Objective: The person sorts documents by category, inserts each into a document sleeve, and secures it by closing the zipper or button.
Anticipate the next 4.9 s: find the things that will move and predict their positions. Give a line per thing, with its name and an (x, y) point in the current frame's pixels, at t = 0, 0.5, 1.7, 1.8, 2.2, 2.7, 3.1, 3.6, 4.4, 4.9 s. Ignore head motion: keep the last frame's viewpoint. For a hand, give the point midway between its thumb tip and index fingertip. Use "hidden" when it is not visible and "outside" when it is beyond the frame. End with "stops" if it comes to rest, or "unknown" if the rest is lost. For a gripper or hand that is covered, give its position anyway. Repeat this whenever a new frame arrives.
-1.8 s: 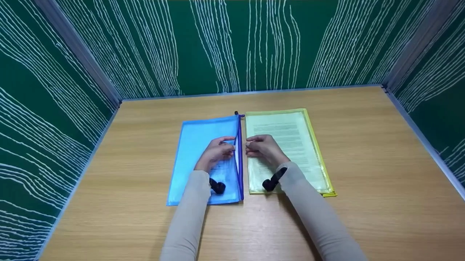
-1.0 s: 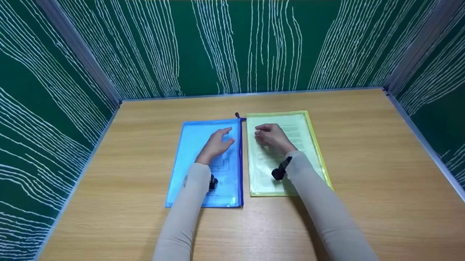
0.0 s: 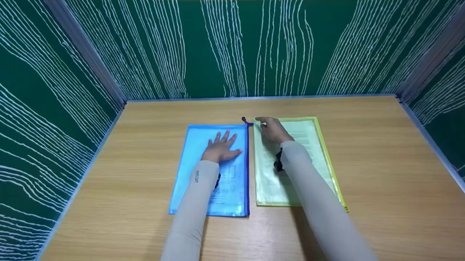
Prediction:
right hand: (267, 122) (256, 124) (262, 125) (262, 125) (262, 123) (266, 123) (268, 122) (273, 126) (269, 129) (268, 132)

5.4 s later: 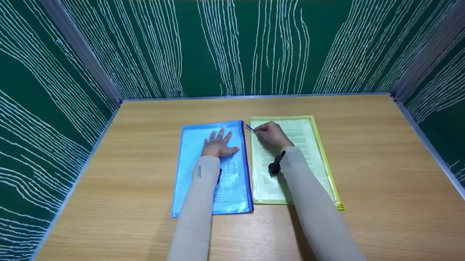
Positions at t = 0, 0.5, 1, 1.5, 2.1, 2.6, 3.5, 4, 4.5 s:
right hand: (265, 131) (263, 130) (262, 132) (264, 132) (266, 134) (266, 137) (266, 141) (268, 143) (268, 147)

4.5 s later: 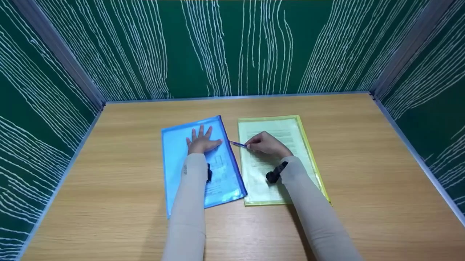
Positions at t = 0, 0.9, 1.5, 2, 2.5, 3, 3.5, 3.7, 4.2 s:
right hand: (256, 146) (261, 155) (265, 160) (269, 166) (273, 170) (277, 172) (282, 174) (285, 176) unknown

